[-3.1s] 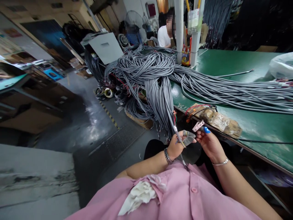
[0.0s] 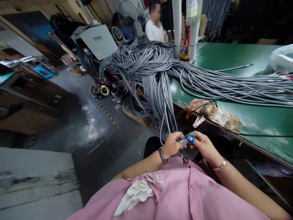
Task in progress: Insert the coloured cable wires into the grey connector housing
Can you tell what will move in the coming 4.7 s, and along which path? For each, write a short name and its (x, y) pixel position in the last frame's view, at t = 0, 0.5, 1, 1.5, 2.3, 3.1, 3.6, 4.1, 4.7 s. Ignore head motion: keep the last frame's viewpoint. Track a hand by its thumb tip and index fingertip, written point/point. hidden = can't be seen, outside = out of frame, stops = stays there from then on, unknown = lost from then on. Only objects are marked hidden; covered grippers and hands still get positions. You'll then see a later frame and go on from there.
grey cable with coloured wires: (184, 140) (188, 144) (187, 142) (186, 138) (189, 137) stops
left hand: (188, 142)/(186, 143) (192, 145)/(188, 146) (193, 147)/(188, 146) (189, 137)/(188, 145) (191, 137)/(189, 143) (195, 136)/(193, 141) (194, 135)/(192, 141) stops
right hand: (188, 138)/(188, 140) (200, 132)/(200, 136) (190, 139)/(192, 142) (192, 140)/(194, 143) (210, 124)/(198, 129) (207, 117)/(197, 122) (205, 117)/(197, 121) (205, 115)/(195, 118) (204, 118)/(196, 121)

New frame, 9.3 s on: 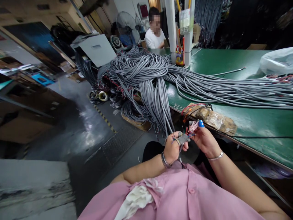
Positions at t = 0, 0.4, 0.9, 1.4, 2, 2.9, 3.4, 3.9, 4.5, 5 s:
grey cable with coloured wires: (185, 136) (185, 136) (184, 137) (184, 135) (184, 138) (183, 142) (182, 140) (182, 141) (179, 139) (180, 139)
left hand: (187, 136)/(188, 141) (187, 134)/(188, 140) (185, 137)/(186, 142) (185, 135)/(186, 140) (184, 137)/(185, 143) (186, 145)/(186, 149) (186, 142)/(186, 146) (188, 147)/(188, 153) (184, 142)/(184, 146) (183, 140)/(184, 146)
right hand: (199, 122)/(192, 125) (199, 123)/(193, 125) (201, 122)/(194, 125) (199, 123)/(194, 125) (202, 122)/(196, 126) (188, 138)/(189, 141) (192, 138)/(190, 139) (187, 139)/(187, 141) (183, 139)/(184, 139) (185, 138)/(187, 141)

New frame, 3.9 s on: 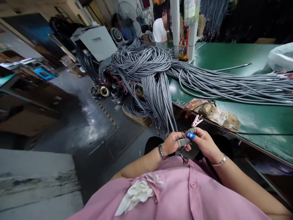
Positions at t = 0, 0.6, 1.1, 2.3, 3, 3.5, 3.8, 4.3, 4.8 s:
grey cable with coloured wires: (185, 136) (182, 135) (182, 135) (183, 135) (181, 135) (183, 132) (186, 130) stops
left hand: (191, 142)/(190, 147) (187, 137)/(187, 141) (186, 135)/(186, 141) (187, 137)/(186, 141) (185, 136)/(184, 141) (186, 134)/(186, 138) (191, 131)/(192, 136) (191, 131)/(190, 136) (191, 134)/(191, 138)
right hand: (190, 134)/(189, 137) (186, 134)/(186, 134) (187, 133)/(189, 136) (188, 135)/(190, 129) (192, 132)/(188, 132) (204, 121)/(198, 126) (203, 117)/(194, 122) (204, 116)/(194, 119) (208, 117)/(195, 120)

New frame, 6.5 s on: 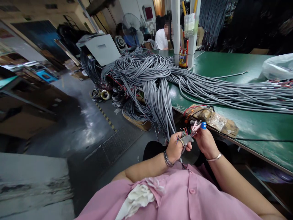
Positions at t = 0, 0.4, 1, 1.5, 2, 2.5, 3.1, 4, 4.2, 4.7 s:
grey cable with coloured wires: (186, 136) (187, 135) (185, 139) (184, 139) (182, 139) (180, 136) (185, 134) (188, 135) (187, 135) (185, 136)
left hand: (191, 136)/(191, 141) (191, 136)/(190, 142) (189, 142)/(188, 147) (188, 141)/(187, 146) (186, 140)/(186, 145) (183, 136)/(184, 140) (191, 135)/(190, 139) (194, 135)/(192, 140) (193, 136)/(191, 141) (189, 136)/(189, 141)
right hand: (202, 124)/(195, 128) (202, 123)/(194, 125) (191, 139)/(191, 140) (194, 139)/(192, 139) (189, 138)/(189, 141) (189, 140)/(190, 142) (201, 125)/(196, 131) (203, 121)/(195, 125) (204, 121)/(195, 125) (201, 123)/(195, 128)

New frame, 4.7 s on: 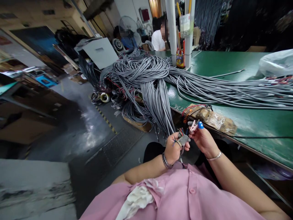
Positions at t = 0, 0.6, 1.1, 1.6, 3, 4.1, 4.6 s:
grey cable with coloured wires: hidden hidden hidden hidden (186, 141) (178, 147) (180, 141)
left hand: (187, 136)/(188, 141) (188, 136)/(188, 141) (187, 133)/(185, 137) (189, 134)/(187, 138) (185, 139)/(187, 137) (183, 150)/(183, 152) (181, 140)/(182, 145)
right hand: (199, 122)/(193, 127) (202, 121)/(194, 125) (199, 123)/(193, 126) (198, 122)/(194, 122) (192, 146)/(191, 144) (181, 143)/(183, 144) (187, 147)/(189, 150)

